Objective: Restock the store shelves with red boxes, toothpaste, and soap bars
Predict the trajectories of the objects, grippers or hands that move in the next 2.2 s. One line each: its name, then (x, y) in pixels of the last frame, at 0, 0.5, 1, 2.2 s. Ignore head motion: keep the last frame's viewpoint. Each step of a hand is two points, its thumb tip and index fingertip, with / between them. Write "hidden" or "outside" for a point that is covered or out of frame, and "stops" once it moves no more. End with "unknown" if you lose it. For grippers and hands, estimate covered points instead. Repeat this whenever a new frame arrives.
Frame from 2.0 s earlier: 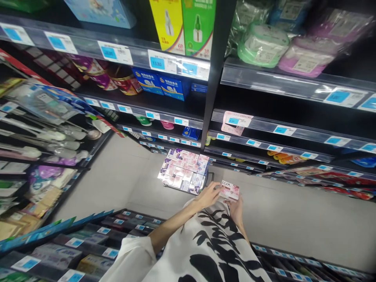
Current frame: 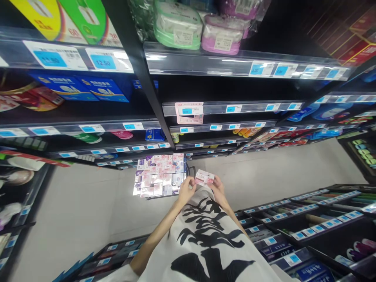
pink and white LUX soap box: (204, 178) (207, 180) (208, 185) (290, 125)
left hand: (194, 184)/(194, 185) (196, 184)/(199, 180) (200, 181)/(200, 179) (280, 125)/(287, 121)
right hand: (207, 182)/(209, 176) (212, 181)/(213, 178) (213, 183)/(210, 184) (263, 162)/(257, 159)

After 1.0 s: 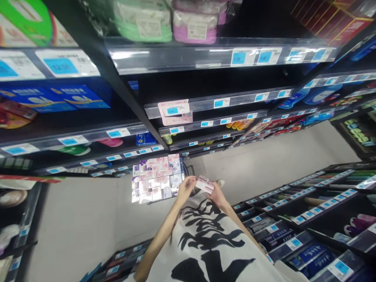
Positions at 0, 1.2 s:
pink and white LUX soap box: (204, 185) (279, 115)
left hand: (196, 182)/(196, 180) (269, 117)/(275, 112)
right hand: (210, 182)/(207, 184) (257, 155)/(252, 152)

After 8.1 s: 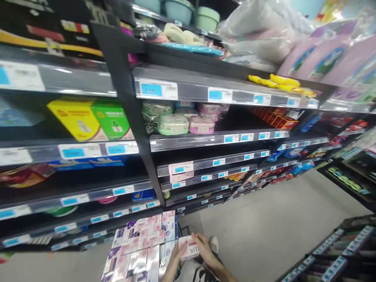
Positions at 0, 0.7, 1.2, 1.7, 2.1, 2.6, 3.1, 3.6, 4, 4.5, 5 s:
pink and white LUX soap box: (189, 247) (190, 246) (192, 239) (187, 238) (183, 234) (182, 229) (179, 238) (160, 258) (150, 266) (175, 244) (180, 239)
left hand: (187, 242)/(190, 237) (189, 249)/(184, 234) (193, 251)/(189, 233) (187, 248)/(184, 232) (185, 248)/(180, 231) (178, 241)/(171, 229) (168, 236)/(168, 233) (162, 237)/(170, 239) (162, 243)/(163, 246) (166, 234)/(171, 235) (171, 238)/(173, 228)

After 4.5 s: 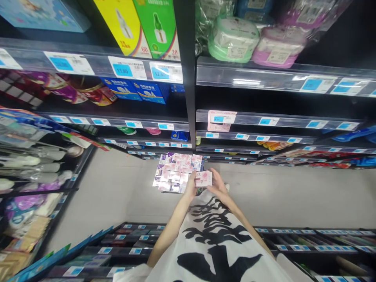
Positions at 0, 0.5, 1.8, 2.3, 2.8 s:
pink and white LUX soap box: (203, 179) (208, 177) (215, 177) (230, 172) (354, 112)
left hand: (197, 170)/(200, 172) (202, 174)/(203, 168) (210, 179)/(208, 168) (227, 174)/(224, 158) (257, 166)/(255, 154)
right hand: (207, 187)/(210, 169) (216, 175)/(213, 171) (221, 180)/(220, 169) (234, 178)/(232, 166) (357, 127)/(358, 110)

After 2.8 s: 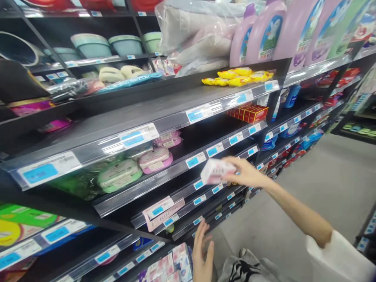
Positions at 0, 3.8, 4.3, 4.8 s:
pink and white LUX soap box: (216, 172) hidden hidden (190, 124)
pink and white LUX soap box: hidden outside outside (228, 230)
left hand: (210, 241)/(205, 223) outside outside (226, 247)/(220, 226)

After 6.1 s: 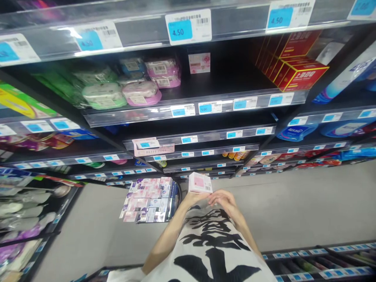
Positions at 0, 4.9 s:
left hand: (210, 193)/(208, 182) (157, 200)/(163, 197)

